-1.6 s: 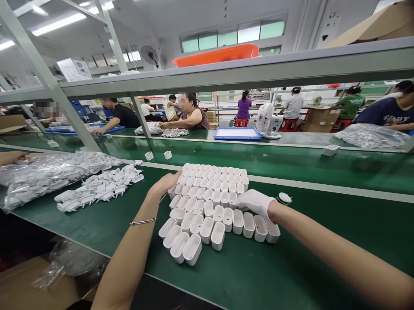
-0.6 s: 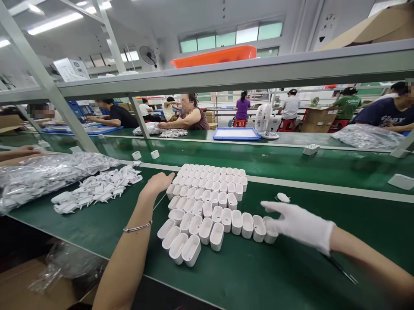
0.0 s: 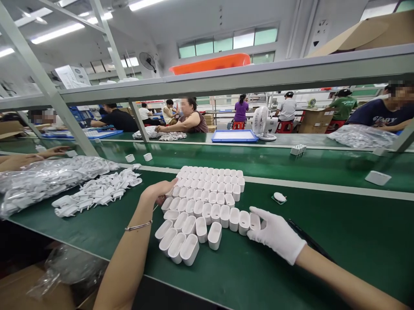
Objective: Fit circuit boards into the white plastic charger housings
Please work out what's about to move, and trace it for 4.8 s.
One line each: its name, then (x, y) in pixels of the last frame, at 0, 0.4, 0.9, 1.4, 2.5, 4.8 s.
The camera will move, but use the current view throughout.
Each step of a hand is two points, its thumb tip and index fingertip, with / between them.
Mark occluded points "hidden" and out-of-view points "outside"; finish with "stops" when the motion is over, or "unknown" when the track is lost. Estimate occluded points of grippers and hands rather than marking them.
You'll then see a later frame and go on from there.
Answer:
white plastic charger housing: (215, 235) (215, 235) (215, 235) (215, 235) (201, 231) (182, 225)
white plastic charger housing: (255, 224) (244, 221) (242, 217) (233, 216) (242, 218) (242, 218)
white plastic charger housing: (244, 222) (234, 219) (233, 217) (223, 215) (233, 217) (233, 217)
white plastic charger housing: (234, 219) (224, 215) (223, 214) (214, 212) (223, 215) (223, 215)
white plastic charger housing: (189, 249) (189, 249) (189, 249) (189, 249) (189, 249) (171, 251)
left hand: (180, 179)/(173, 192) (173, 180)/(166, 194) (176, 184)/(166, 194) (177, 180)/(170, 188) (168, 217)/(165, 222) (147, 242)/(134, 229)
right hand: (252, 233)/(250, 209) (239, 228)/(242, 208) (234, 224)/(237, 202) (232, 227)/(229, 202) (204, 242)/(207, 239) (163, 260)/(164, 235)

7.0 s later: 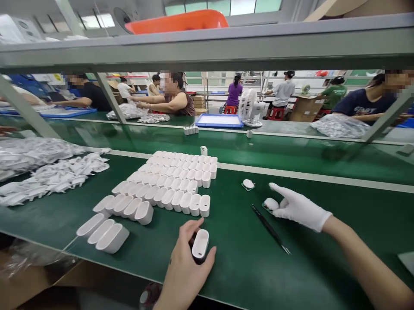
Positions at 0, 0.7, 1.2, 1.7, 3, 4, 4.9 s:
black tweezers: (270, 228) (270, 228) (270, 228) (270, 228) (270, 228) (246, 224) (240, 221)
circuit board with white pad: (270, 205) (269, 201) (225, 250) (227, 254) (218, 258) (218, 252) (219, 254)
white plastic charger housing: (201, 245) (207, 247) (215, 245) (210, 261) (215, 259) (217, 254) (218, 256)
left hand: (208, 245)/(201, 223) (214, 261)/(208, 228) (218, 263)/(219, 233) (214, 262)/(215, 244) (218, 267)/(222, 236) (219, 260)/(221, 244) (218, 259)/(221, 246)
right hand: (274, 212)/(269, 187) (270, 211)/(265, 195) (228, 263)/(217, 240) (235, 263)/(226, 252) (234, 258)/(222, 246) (236, 219)/(238, 225) (232, 215)/(235, 227)

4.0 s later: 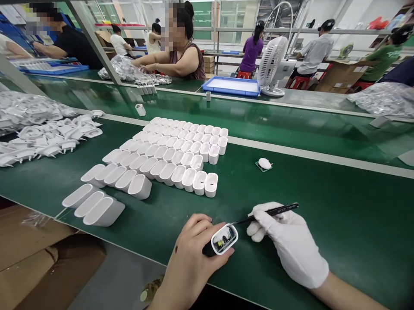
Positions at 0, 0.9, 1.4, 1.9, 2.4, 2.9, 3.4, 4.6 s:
black tweezers: (265, 214) (257, 210) (262, 212) (256, 213) (257, 198) (257, 206) stops
circuit board with white pad: (264, 164) (264, 164) (264, 164) (264, 164) (264, 164) (264, 164) (264, 164) (250, 254)
white plastic charger housing: (223, 239) (224, 242) (225, 243) (225, 243) (225, 240) (222, 245) (289, 136) (260, 128)
white plastic charger housing: (140, 186) (140, 186) (140, 186) (140, 186) (140, 186) (140, 186) (146, 191) (219, 241)
left hand: (224, 244)/(228, 229) (223, 244)/(228, 231) (223, 243)/(227, 229) (223, 243)/(228, 230) (215, 251)/(221, 220) (126, 195)/(125, 191) (137, 197)/(142, 203) (223, 238)/(229, 229)
right hand: (252, 207)/(251, 212) (248, 202)/(248, 214) (248, 206)/(248, 216) (240, 207)/(244, 218) (264, 204)/(271, 206) (231, 244)/(223, 249) (289, 137)/(290, 130) (260, 271)/(253, 242)

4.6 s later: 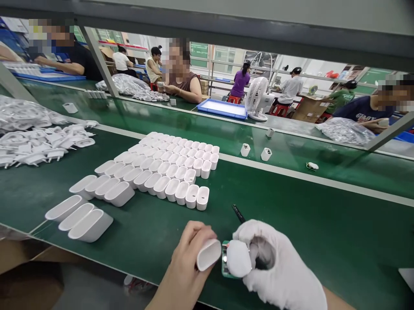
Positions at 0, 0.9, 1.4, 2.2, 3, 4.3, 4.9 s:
circuit board with white pad: (236, 258) (229, 254) (229, 254) (227, 249) (225, 250) (247, 248) (234, 249)
white plastic charger housing: (208, 255) (216, 250) (220, 254) (224, 251) (225, 252) (215, 248) (219, 251)
left hand: (212, 250)/(218, 241) (205, 252)/(220, 224) (210, 256)/(227, 232) (221, 257)/(233, 234) (217, 255)/(230, 233) (211, 249)/(220, 230) (211, 250)/(225, 235)
right hand: (245, 276)/(239, 249) (241, 263)/(228, 259) (232, 267)/(227, 233) (245, 193)/(242, 197) (253, 221)/(250, 213) (256, 254)/(251, 249) (243, 253)/(236, 256)

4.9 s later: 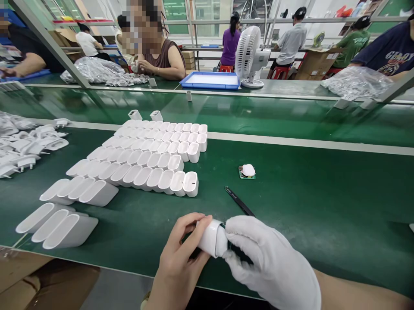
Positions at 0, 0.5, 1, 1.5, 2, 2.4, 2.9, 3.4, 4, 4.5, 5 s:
black tweezers: (239, 201) (239, 201) (239, 201) (254, 201) (237, 206) (239, 204) (244, 210) (247, 206) (245, 209) (246, 209) (257, 207)
circuit board with white pad: (221, 240) (216, 243) (221, 251) (219, 233) stops
white plastic charger housing: (211, 238) (214, 243) (220, 250) (218, 234) stops
left hand: (203, 237)/(215, 222) (217, 247)/(220, 221) (217, 250)/(227, 228) (219, 244)/(221, 223) (219, 245)/(221, 228) (218, 245)/(220, 230) (219, 243)/(226, 230) (219, 244)/(223, 235) (219, 244)/(225, 231) stops
right hand: (234, 239)/(227, 244) (223, 242)/(219, 204) (226, 258)/(218, 231) (246, 197)/(246, 199) (234, 196)/(233, 203) (233, 196)/(233, 203) (231, 203)/(235, 210) (237, 200)/(237, 203) (234, 206)/(237, 209) (235, 205)/(237, 207) (241, 204)/(244, 206)

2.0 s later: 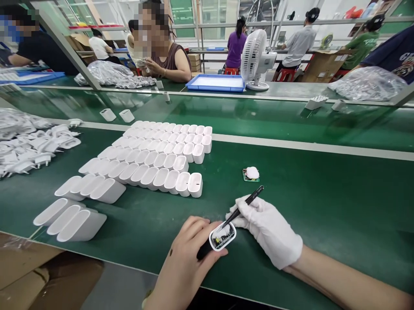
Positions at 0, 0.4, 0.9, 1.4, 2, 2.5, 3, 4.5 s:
black tweezers: (241, 208) (243, 206) (248, 212) (251, 208) (249, 212) (250, 211) (261, 210) (259, 222)
right hand: (238, 198)/(237, 205) (237, 198)/(236, 205) (235, 205)/(239, 212) (241, 201)/(241, 205) (238, 207)/(241, 211) (239, 207)/(240, 209) (245, 206)/(248, 208) (241, 221)/(240, 222)

